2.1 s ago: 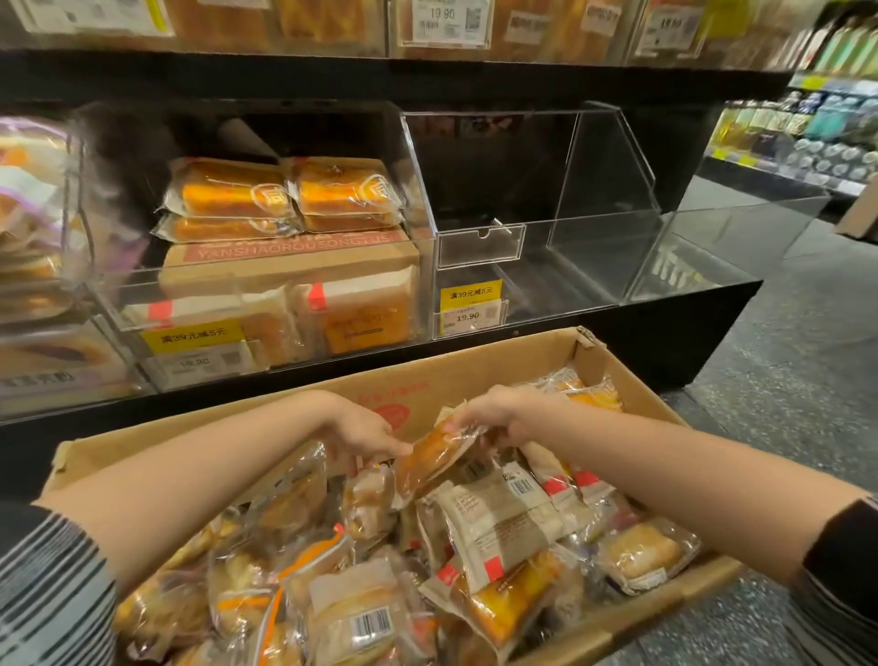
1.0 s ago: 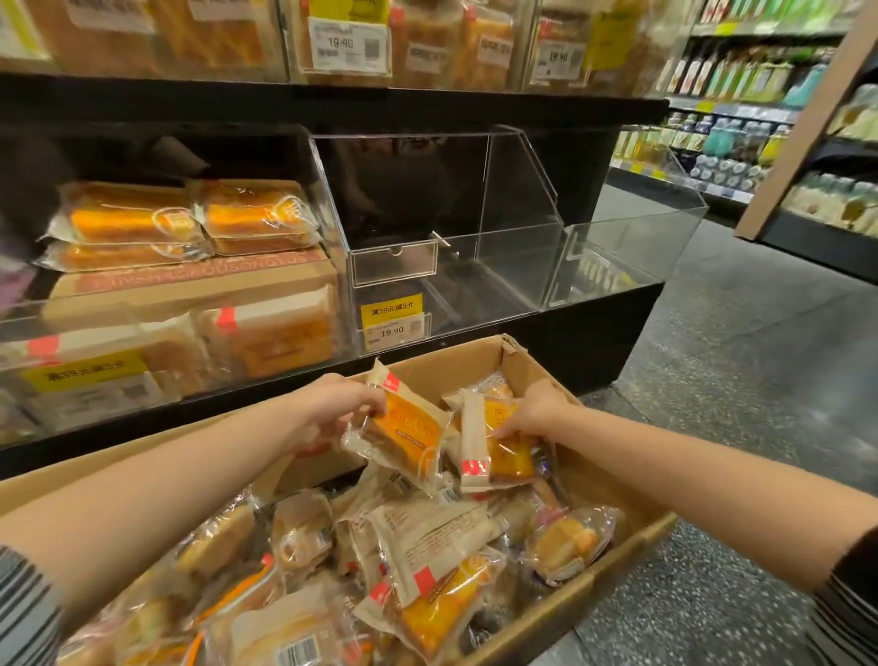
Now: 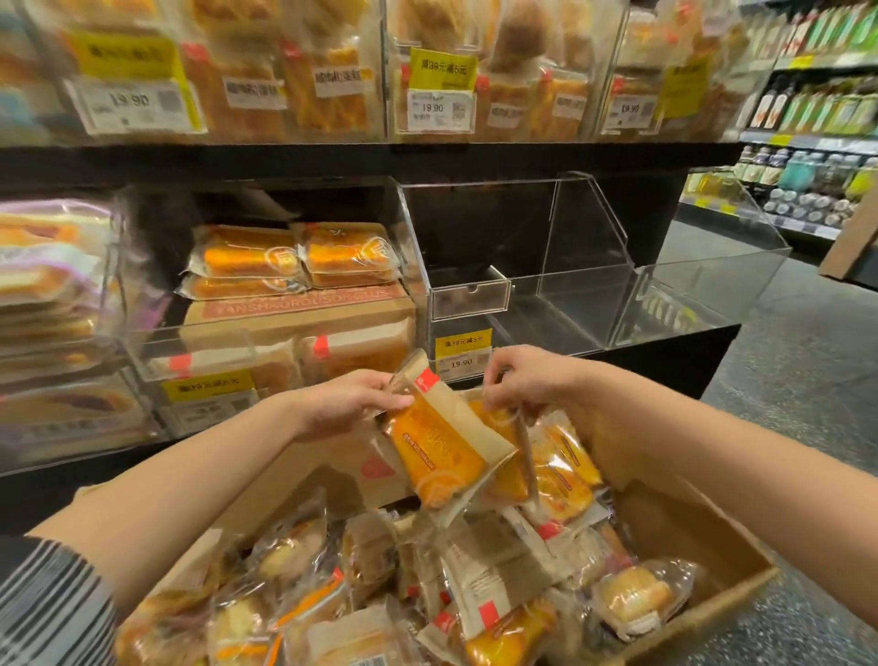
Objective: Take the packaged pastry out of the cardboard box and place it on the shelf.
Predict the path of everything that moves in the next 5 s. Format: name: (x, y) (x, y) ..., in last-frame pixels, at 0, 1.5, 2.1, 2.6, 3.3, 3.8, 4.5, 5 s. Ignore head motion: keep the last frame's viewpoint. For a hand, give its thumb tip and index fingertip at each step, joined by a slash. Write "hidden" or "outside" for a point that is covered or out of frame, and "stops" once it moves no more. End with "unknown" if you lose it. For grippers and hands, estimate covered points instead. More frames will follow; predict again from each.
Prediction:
orange toast pastry in beige and clear wrapper: (440, 439) (253, 299) (237, 292) (243, 302) stops
orange toast pastry in beige and clear wrapper: (505, 453) (349, 289) (355, 290) stops
orange toast pastry in beige and clear wrapper: (562, 470) (562, 470) (562, 470) (562, 470) (549, 475) (536, 440) (487, 455) (463, 454)
orange toast pastry in beige and clear wrapper: hidden hidden hidden hidden hidden (570, 485) (563, 464) (561, 471)
left hand: (432, 401)/(421, 409) (210, 266)/(166, 236) (301, 298)/(280, 282) (307, 356)/(318, 323) (441, 522)/(436, 500) (490, 471)/(471, 468) (465, 428)/(462, 426) (451, 408)/(446, 416)
right hand: (480, 405)/(483, 389) (288, 299)/(341, 319) (295, 305)/(316, 283) (372, 341)/(345, 291) (553, 478)/(560, 453) (533, 430)/(532, 428) (553, 431)/(539, 406) (538, 456)/(538, 429)

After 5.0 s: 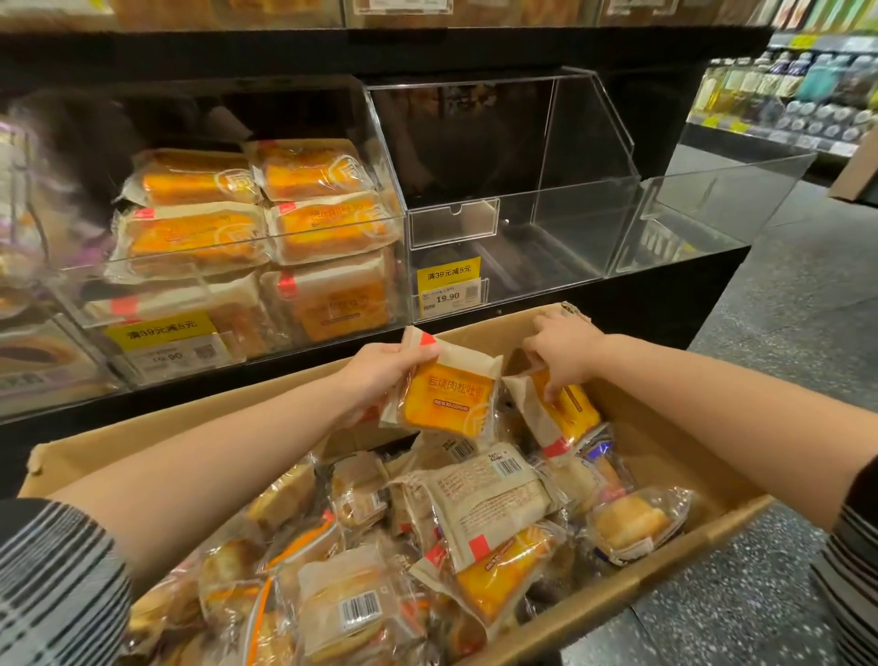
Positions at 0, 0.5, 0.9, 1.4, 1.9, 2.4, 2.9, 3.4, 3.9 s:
orange toast pastry in beige and clear wrapper: (447, 391) (398, 332) (324, 244) (137, 142) (153, 160) (146, 145) (157, 152) (154, 160) (188, 149)
orange toast pastry in beige and clear wrapper: (558, 408) (492, 374) (427, 248) (293, 127) (287, 140) (299, 142) (306, 139) stops
left hand: (439, 347)/(435, 356) (377, 267)/(396, 295) (267, 161)/(313, 189) (34, 102)/(92, 115) (65, 145)/(109, 137) (70, 127)/(103, 145) (94, 133)/(104, 145) (105, 134)/(113, 156) (72, 132)/(77, 124)
right hand: (534, 393)/(534, 366) (486, 354)/(492, 336) (413, 210)/(406, 217) (319, 130)/(342, 121) (321, 134)/(352, 88) (292, 194)/(286, 123) (253, 163)/(230, 83) (233, 193)/(145, 124) (220, 160)/(227, 145)

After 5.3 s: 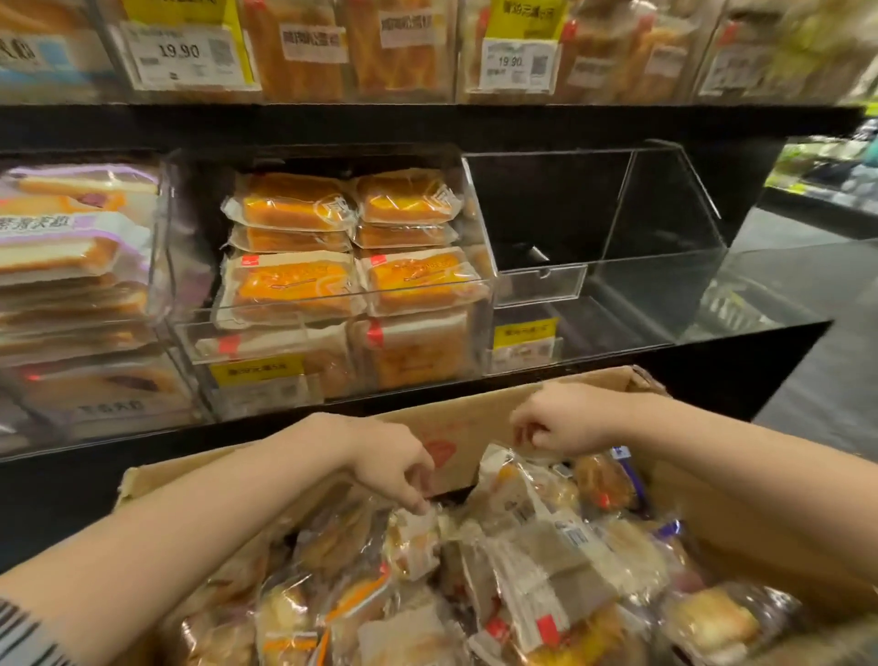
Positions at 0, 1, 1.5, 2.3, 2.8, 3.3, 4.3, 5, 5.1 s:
orange toast pastry in beige and clear wrapper: (556, 574) (561, 585) (515, 502) (436, 520) (406, 563) (399, 558) (271, 192) (308, 267) (309, 267)
orange toast pastry in beige and clear wrapper: hidden hidden hidden (503, 510) (510, 496) (513, 433) (426, 199) (411, 258) (410, 258)
left hand: (434, 507)/(433, 487) (508, 541)/(505, 522) (518, 480)/(500, 476) (423, 504)/(428, 482) (406, 534)/(402, 521) (397, 529)/(402, 527) (251, 201)/(239, 209) (341, 270)/(329, 242) (341, 270)/(333, 248)
right hand: (529, 434)/(512, 445) (573, 563)/(572, 518) (490, 394)/(478, 441) (517, 553)/(503, 498) (546, 519)/(542, 489) (535, 426)/(549, 417) (439, 220)/(449, 168) (380, 247)/(421, 261) (377, 250)/(408, 241)

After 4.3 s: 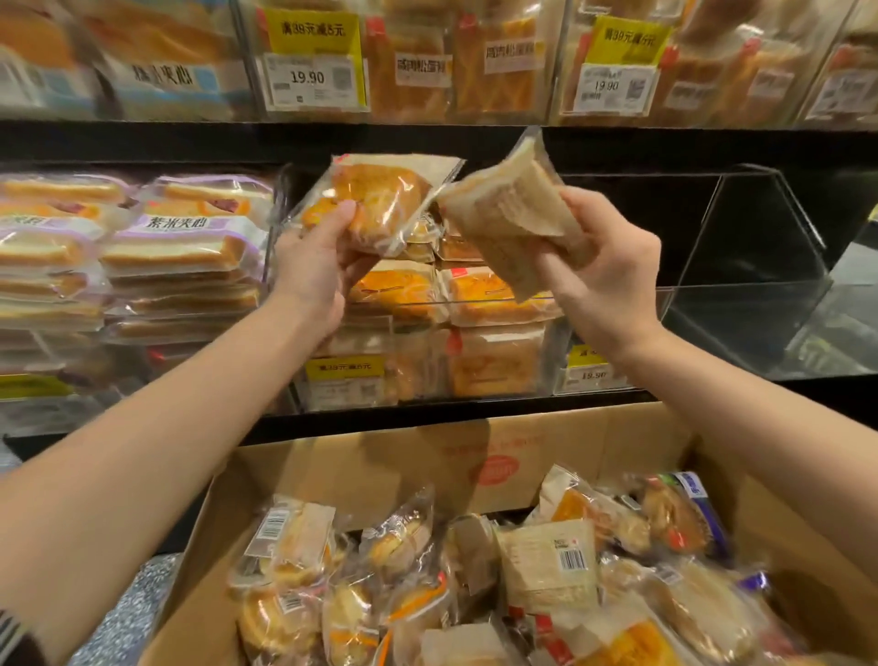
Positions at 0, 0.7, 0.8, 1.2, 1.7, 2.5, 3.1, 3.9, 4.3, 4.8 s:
orange toast pastry in beige and clear wrapper: (370, 200) (396, 272) (396, 271) (391, 265) (388, 266) (397, 281) stops
orange toast pastry in beige and clear wrapper: (513, 213) (489, 269) (488, 269) (495, 263) (501, 269) stops
orange toast pastry in beige and clear wrapper: (624, 641) (624, 641) (624, 641) (624, 641) (624, 641) (624, 641) outside (664, 625) (537, 599) (532, 575)
orange toast pastry in beige and clear wrapper: hidden hidden hidden hidden hidden hidden hidden outside outside (603, 634)
left hand: (352, 208)/(337, 215) (427, 276)/(414, 249) (428, 275)/(416, 255) (467, 293)/(448, 241) (461, 301)/(444, 249) (548, 599)/(550, 584) (588, 662)/(572, 617) (602, 581)/(603, 568) (498, 561)/(499, 557) (500, 539)/(497, 536)
right hand: (532, 232)/(546, 183) (467, 256)/(501, 272) (464, 259)/(490, 252) (451, 292)/(463, 242) (470, 347)/(481, 261) (644, 604)/(626, 573) (658, 664)/(631, 616) (615, 565)/(618, 568) (622, 589)/(606, 572) (608, 622)/(604, 601)

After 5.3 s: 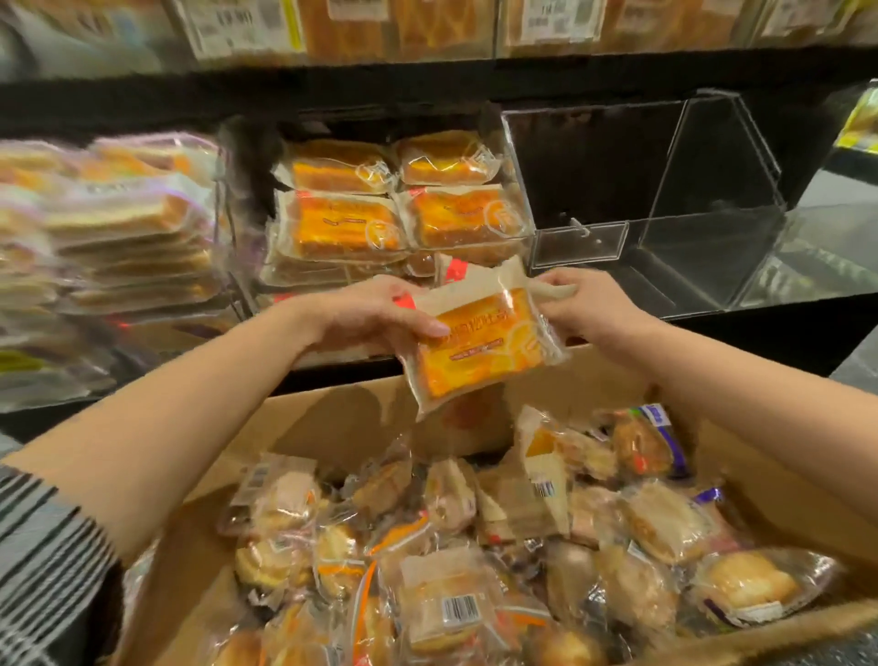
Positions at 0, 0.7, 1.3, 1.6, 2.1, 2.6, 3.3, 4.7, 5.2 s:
orange toast pastry in beige and clear wrapper: (476, 338) (331, 178) (324, 176) (321, 179) (318, 183) (321, 188) (328, 189) (327, 147) (329, 148)
orange toast pastry in beige and clear wrapper: (487, 275) (460, 174) (433, 149) (433, 145) (415, 146) (413, 149) (421, 137) (440, 142) (440, 142)
left hand: (446, 345)/(456, 331) (304, 140)/(249, 124) (324, 180)/(231, 115) (322, 179)/(235, 121) (301, 174)/(213, 127) (284, 178)/(211, 135) (297, 181)/(246, 145) (246, 155)/(250, 144) (349, 226)/(355, 216)
right hand: (517, 314)/(519, 301) (448, 161)/(542, 82) (451, 186)/(426, 135) (426, 178)/(409, 122) (418, 174)/(368, 122) (435, 172)/(393, 121) (442, 158)/(417, 110) (313, 168)/(300, 150) (407, 222)/(377, 235)

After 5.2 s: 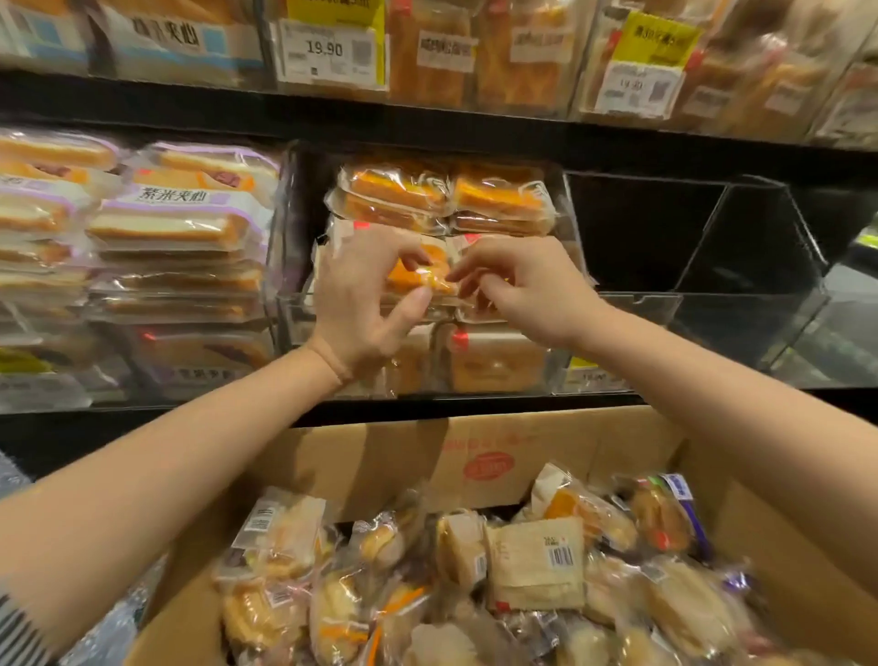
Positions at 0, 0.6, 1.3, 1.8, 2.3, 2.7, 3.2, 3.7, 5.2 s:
orange toast pastry in beige and clear wrapper: (535, 563) (535, 563) (546, 589) (574, 521) (526, 496) (494, 509) (474, 520) (478, 400) (437, 260)
orange toast pastry in beige and clear wrapper: (562, 497) (562, 497) (562, 497) (562, 497) (574, 535) (559, 529) (559, 537) (567, 419) (524, 220)
left hand: (431, 278)/(431, 266) (500, 577)/(489, 556) (515, 580)/(503, 563) (577, 572)/(558, 471) (513, 457)/(524, 454) (504, 464)/(500, 466) (486, 492)/(483, 471) (477, 334)/(489, 338) (461, 191)/(471, 179)
right hand: (481, 278)/(448, 287) (596, 549)/(579, 532) (547, 547)/(579, 549) (574, 498)/(557, 509) (586, 478)/(580, 500) (579, 520)/(580, 495) (562, 525)/(571, 515) (580, 388)/(568, 368) (512, 227)/(495, 198)

